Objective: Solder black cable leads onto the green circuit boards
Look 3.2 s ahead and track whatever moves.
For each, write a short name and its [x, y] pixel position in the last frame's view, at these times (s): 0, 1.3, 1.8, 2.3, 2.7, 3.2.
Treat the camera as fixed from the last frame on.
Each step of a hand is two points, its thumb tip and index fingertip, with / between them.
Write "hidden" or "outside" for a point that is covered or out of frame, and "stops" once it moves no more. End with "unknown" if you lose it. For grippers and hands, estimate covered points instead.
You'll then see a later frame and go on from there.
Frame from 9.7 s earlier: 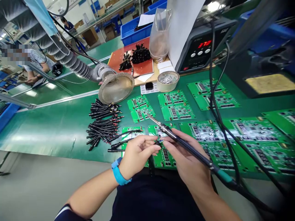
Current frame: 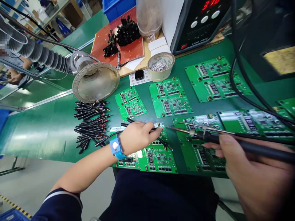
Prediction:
soldering iron: [228, 142] hidden hidden [250, 184] [248, 184] hidden
black cable lead: [158, 139] [158, 139] [158, 139] [148, 153] stops
left hand: [156, 132]/[160, 129] [155, 131]/[160, 127] [150, 133]/[163, 125] [165, 162]/[165, 153] stops

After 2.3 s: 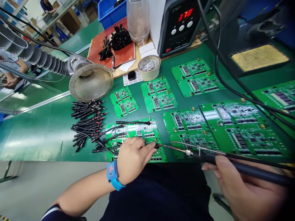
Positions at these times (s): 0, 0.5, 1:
right hand: [211, 156]/[218, 159] [206, 156]/[211, 160] unknown

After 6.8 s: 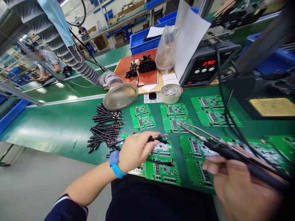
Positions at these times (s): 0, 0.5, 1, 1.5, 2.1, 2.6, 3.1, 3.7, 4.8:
soldering iron: [233, 156] [232, 166] [225, 173] [241, 174] [234, 180] [232, 180] [231, 178] [229, 176] [232, 176]
black cable lead with colored wires: [152, 139] [172, 154] [172, 154] [148, 148] [149, 148] stops
left hand: [152, 140]/[157, 133] [176, 154]/[187, 146] [186, 152]/[187, 146] [160, 156]/[166, 147] [167, 158]/[169, 149] [167, 159]/[170, 150] [169, 157]/[169, 150] [169, 157]/[169, 150] [169, 157]/[168, 155]
right hand: [217, 152]/[225, 143] [194, 152]/[207, 141] [191, 151]/[210, 149] [215, 166]/[220, 159] [214, 168]/[217, 173] [214, 169]/[217, 175] unknown

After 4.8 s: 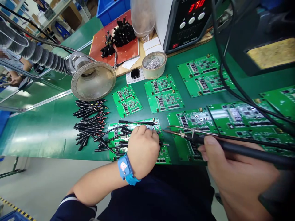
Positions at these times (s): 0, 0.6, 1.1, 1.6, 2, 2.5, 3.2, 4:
soldering iron: [221, 145] [217, 144] [220, 145] [232, 146] [245, 147] [226, 148] [238, 149] [241, 147]
left hand: [157, 138]/[155, 136] [154, 137]/[156, 130] [155, 135]/[156, 129] [154, 135]/[156, 127] [133, 136]/[141, 121] [149, 137]/[154, 130] [149, 134]/[154, 129] [155, 137]/[157, 126]
right hand: [202, 138]/[208, 141] [197, 136]/[200, 140] [202, 138]/[206, 142] unknown

